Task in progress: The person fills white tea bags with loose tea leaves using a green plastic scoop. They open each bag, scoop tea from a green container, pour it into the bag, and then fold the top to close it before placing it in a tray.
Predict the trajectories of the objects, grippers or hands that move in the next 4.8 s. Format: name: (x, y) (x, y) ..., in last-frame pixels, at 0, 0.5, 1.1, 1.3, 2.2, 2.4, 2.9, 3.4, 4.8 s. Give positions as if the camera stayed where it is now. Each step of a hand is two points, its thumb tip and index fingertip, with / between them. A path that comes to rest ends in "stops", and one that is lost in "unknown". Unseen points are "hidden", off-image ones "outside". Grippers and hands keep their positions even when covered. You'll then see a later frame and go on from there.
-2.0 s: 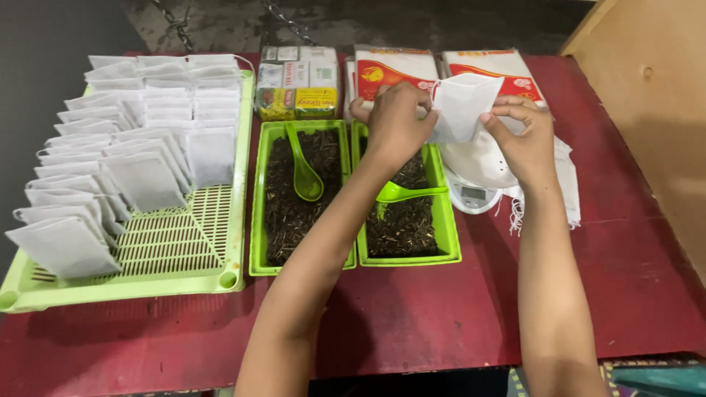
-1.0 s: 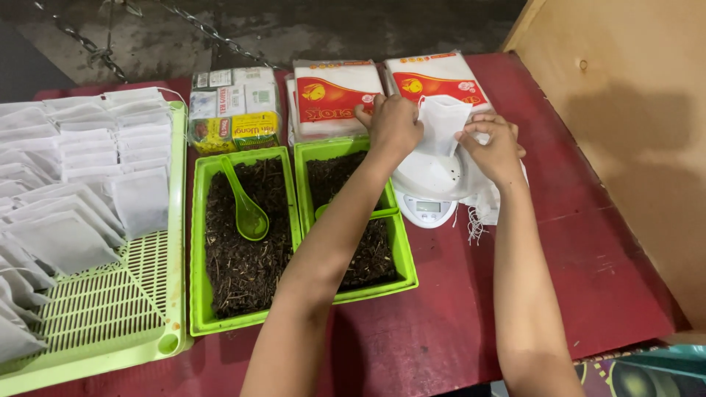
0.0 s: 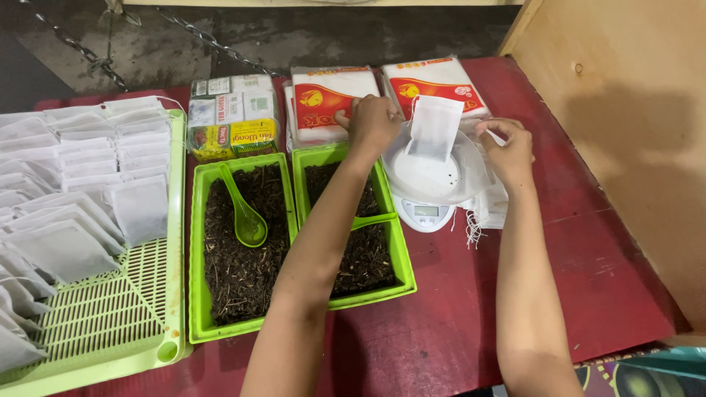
white tea bag: (435, 128) (435, 128) (439, 129) (441, 131) (377, 131) (309, 134) (107, 201) (53, 252) (56, 265)
left hand: (398, 119)/(396, 116) (402, 122)/(400, 117) (422, 125)/(420, 118) (423, 127)/(420, 123) (343, 125)/(347, 113) (274, 130)/(277, 122) (69, 206)/(69, 204) outside/(7, 253) (166, 180)/(162, 161)
right hand: (479, 136)/(477, 127) (477, 136)/(472, 126) (461, 139)/(461, 125) (457, 140)/(463, 137) (398, 130)/(416, 130) (328, 133)/(350, 134) (140, 184)/(154, 180) (79, 240)/(102, 232) (201, 175)/(204, 175)

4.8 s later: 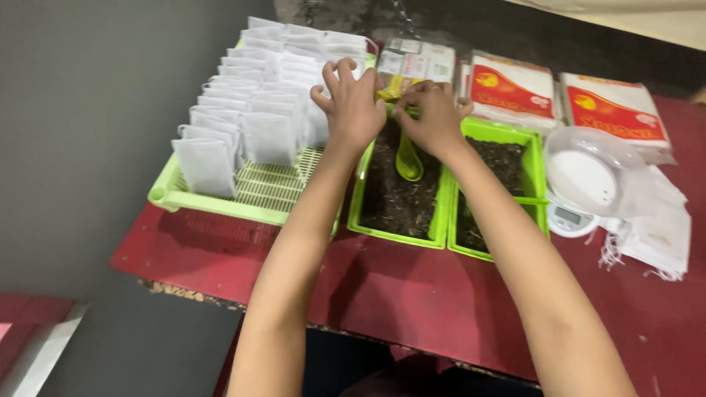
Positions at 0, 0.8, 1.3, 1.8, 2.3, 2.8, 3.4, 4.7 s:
white tea bag: hidden hidden (660, 238) (660, 238) (688, 205) (674, 153) (538, 117) (514, 151)
left hand: (372, 104)/(376, 88) (603, 151)/(607, 136) (662, 200)/(662, 184) (648, 213)/(650, 200) (675, 190)/(676, 184) (639, 151)/(642, 140) (501, 120)/(506, 118) (491, 135)/(490, 132)
right hand: (396, 110)/(395, 112) (650, 145)/(649, 144) (682, 205)/(683, 194) (656, 217)/(655, 204) outside (693, 139)/(691, 132) (581, 96)/(551, 108) (507, 140)/(509, 138)

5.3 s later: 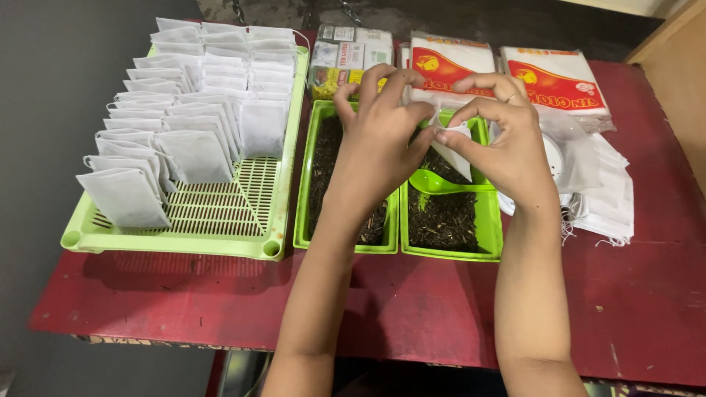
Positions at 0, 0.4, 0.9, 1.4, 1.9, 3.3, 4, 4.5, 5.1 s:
white tea bag: (455, 150) (454, 151) (439, 145) (449, 129) (452, 127) (459, 140) (436, 152) (412, 140) (416, 139)
left hand: (430, 130)/(428, 126) (432, 118)/(426, 126) (437, 117)/(431, 123) (430, 111)/(424, 111) (419, 103)/(417, 101) (443, 161)/(436, 163) (423, 182)/(424, 158) (369, 150)/(378, 160) (385, 156)/(383, 145)
right hand: (437, 133)/(449, 128) (460, 116)/(452, 123) (451, 130)/(444, 112) (469, 109)/(470, 107) (489, 101)/(489, 98) (486, 108)/(496, 109) (456, 138)/(460, 127) (476, 167)/(473, 162) (469, 176)/(476, 166)

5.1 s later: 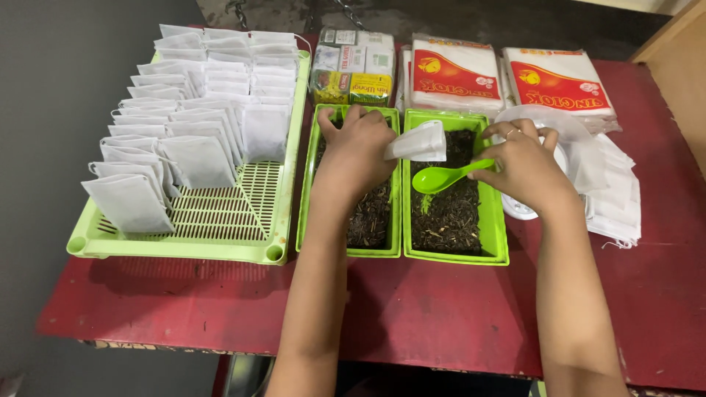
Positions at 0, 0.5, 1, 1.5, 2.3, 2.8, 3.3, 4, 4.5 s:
white tea bag: (419, 143) (422, 147) (424, 148) (424, 149) (425, 149) (425, 149) (426, 149) (422, 154) (438, 158)
bright green plastic scoop: (448, 176) (437, 189) (462, 137) (473, 177) (460, 140) (453, 167) (461, 183) (506, 148) (517, 135)
left hand: (388, 160)/(386, 150) (391, 162)/(389, 153) (387, 157)/(391, 162) (388, 159)/(391, 164) (400, 165)/(395, 156) (399, 165)/(394, 155) (402, 165)/(395, 152) (399, 171)/(396, 167) (419, 184)/(411, 175)
right hand: (473, 180)/(480, 170) (445, 176)/(452, 175) (471, 143)/(477, 132) (485, 178)/(486, 173) (472, 147)/(479, 143) (463, 154)/(468, 152) (472, 168)/(485, 170) (550, 116)/(552, 121) (561, 108)/(563, 116)

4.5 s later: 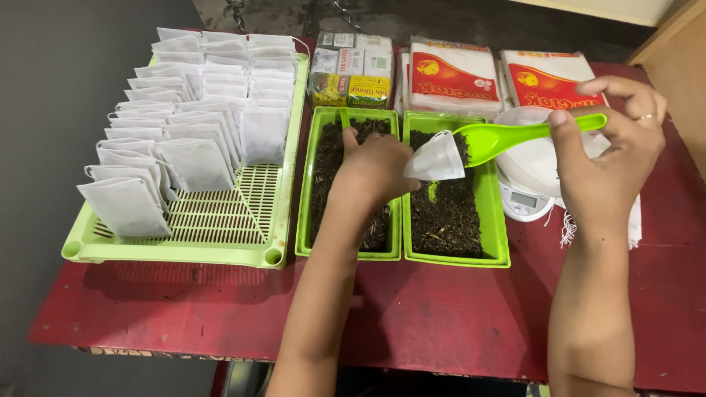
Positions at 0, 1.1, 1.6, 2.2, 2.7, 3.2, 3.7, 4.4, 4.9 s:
white tea bag: (435, 160) (428, 142) (431, 141) (459, 141) (466, 150) (476, 145) (485, 144) (494, 152) (491, 157)
bright green plastic scoop: (513, 136) (483, 150) (460, 195) (442, 204) stops
left hand: (416, 186)/(408, 176) (413, 168)/(399, 159) (410, 163)/(402, 162) (444, 174)/(435, 152) (454, 186)/(451, 123) (452, 150)/(445, 131) (474, 195)/(467, 147) (465, 169)/(462, 152) (457, 176)/(434, 178)
right hand: (557, 108)/(559, 117) (503, 126)/(512, 131) (491, 182)/(508, 188) (475, 149)/(480, 145) (499, 138)/(498, 136) (523, 125)/(522, 125) (544, 129)/(541, 123) (482, 162)/(487, 123) (486, 165)/(490, 116)

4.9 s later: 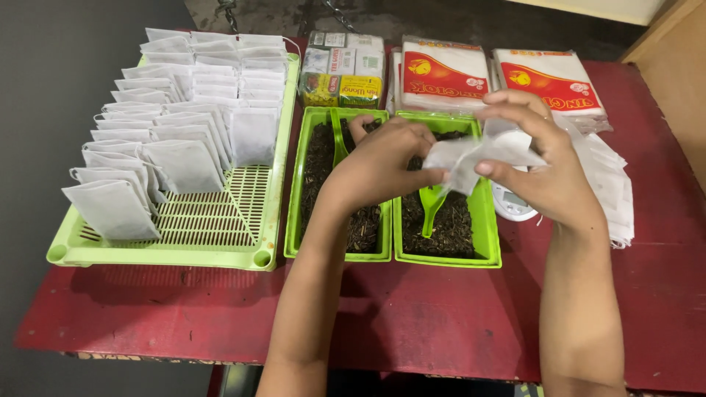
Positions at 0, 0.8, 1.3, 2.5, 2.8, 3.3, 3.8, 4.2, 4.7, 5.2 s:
white tea bag: (480, 158) (489, 108) (480, 106) (480, 139) (482, 150) (472, 170) (458, 169) (463, 156) (456, 151) (448, 161)
left hand: (446, 177)/(424, 179) (463, 158)/(439, 166) (466, 175)/(455, 166) (444, 190)/(428, 172) (461, 178)/(444, 143) (464, 148)/(459, 150) (457, 146)/(454, 145) (464, 158)/(443, 124) (448, 135)/(439, 137) (447, 145)/(448, 139)
right hand: (475, 165)/(478, 116) (459, 166)/(462, 167) (470, 158)/(465, 149) (494, 144)/(489, 114) (479, 140)/(483, 138) (455, 159)/(470, 154) (480, 145)/(464, 134) (481, 135)/(483, 131) (488, 132)/(491, 129) (474, 141)/(477, 137)

